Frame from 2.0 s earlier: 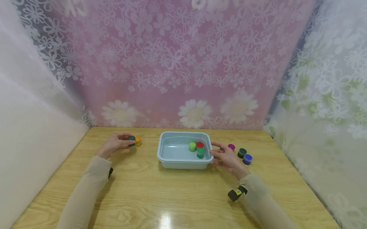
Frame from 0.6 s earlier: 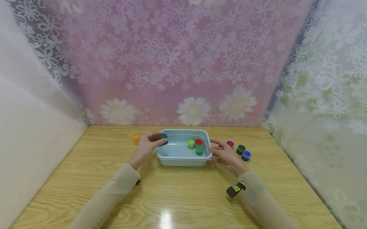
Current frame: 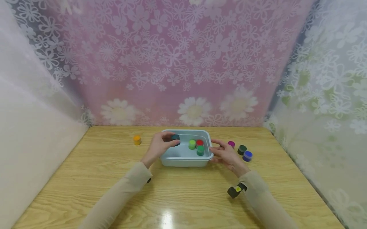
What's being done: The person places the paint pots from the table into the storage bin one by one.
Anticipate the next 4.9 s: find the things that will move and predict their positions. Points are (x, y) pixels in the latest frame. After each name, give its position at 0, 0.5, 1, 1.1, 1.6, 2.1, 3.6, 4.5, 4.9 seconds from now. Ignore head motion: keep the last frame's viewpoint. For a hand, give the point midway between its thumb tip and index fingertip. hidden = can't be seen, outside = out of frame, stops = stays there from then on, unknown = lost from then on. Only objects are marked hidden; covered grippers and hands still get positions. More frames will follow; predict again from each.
dark teal paint pot: (175, 139) (183, 142) (189, 145) (190, 147) (191, 150) stops
left hand: (183, 139) (189, 142) (195, 147) (196, 148) (196, 150) (195, 150) (186, 132) (164, 129) (152, 131)

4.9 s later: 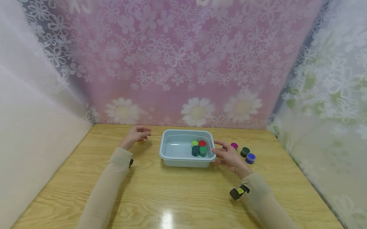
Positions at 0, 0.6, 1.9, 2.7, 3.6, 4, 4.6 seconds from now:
orange paint pot: (141, 142) (140, 139) (144, 136) (154, 131) (170, 134) (178, 136) (185, 140)
left hand: (155, 131) (146, 134) (151, 135) (161, 130) (177, 134) (185, 137) (192, 139)

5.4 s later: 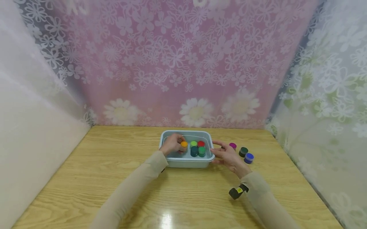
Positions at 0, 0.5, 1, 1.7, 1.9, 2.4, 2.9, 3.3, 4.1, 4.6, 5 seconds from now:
left hand: (190, 146) (189, 147) (189, 144) (188, 142) (188, 139) (188, 134) (180, 131) (171, 136) (167, 142) stops
right hand: (215, 145) (215, 145) (215, 145) (215, 145) (215, 145) (216, 146) (218, 147) (224, 145) (244, 145) (251, 151) (250, 155)

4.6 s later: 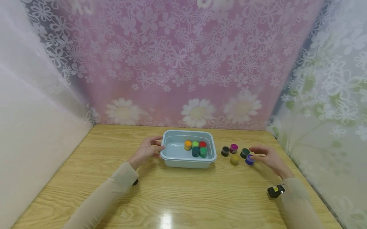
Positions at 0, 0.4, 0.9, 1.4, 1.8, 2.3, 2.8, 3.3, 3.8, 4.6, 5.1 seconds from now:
blue paint pot: (250, 160) (251, 160) (251, 159) (251, 154) (243, 150) (230, 146) (222, 146) (206, 143) (193, 145) (189, 149) (189, 151)
right hand: (253, 152) (252, 156) (253, 156) (251, 152) (243, 147) (232, 144) (222, 144) (206, 142) (195, 145) (190, 148) (190, 150)

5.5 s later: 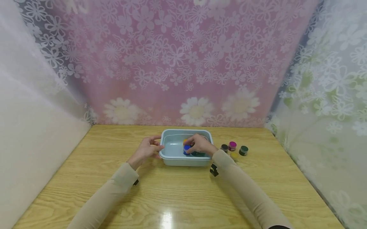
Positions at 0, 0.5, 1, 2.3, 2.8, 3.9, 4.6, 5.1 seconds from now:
mustard yellow paint pot: (233, 156) (233, 156) (233, 156) (233, 156) (233, 156) (233, 157) (229, 151) (222, 146)
right hand: (189, 148) (189, 147) (192, 142) (228, 142) (235, 151) (235, 155) (230, 149) (222, 144)

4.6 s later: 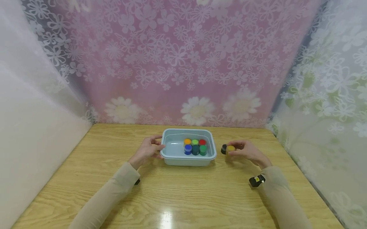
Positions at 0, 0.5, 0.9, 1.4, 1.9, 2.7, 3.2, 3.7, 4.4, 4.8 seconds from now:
mustard yellow paint pot: (231, 151) (223, 146) (214, 140) (204, 137) (194, 135) (182, 132) (179, 135) (179, 138) (180, 141) (180, 143)
right hand: (231, 149) (223, 144) (215, 138) (205, 135) (195, 133) (184, 130) (180, 132) (181, 137) (183, 140) (183, 140)

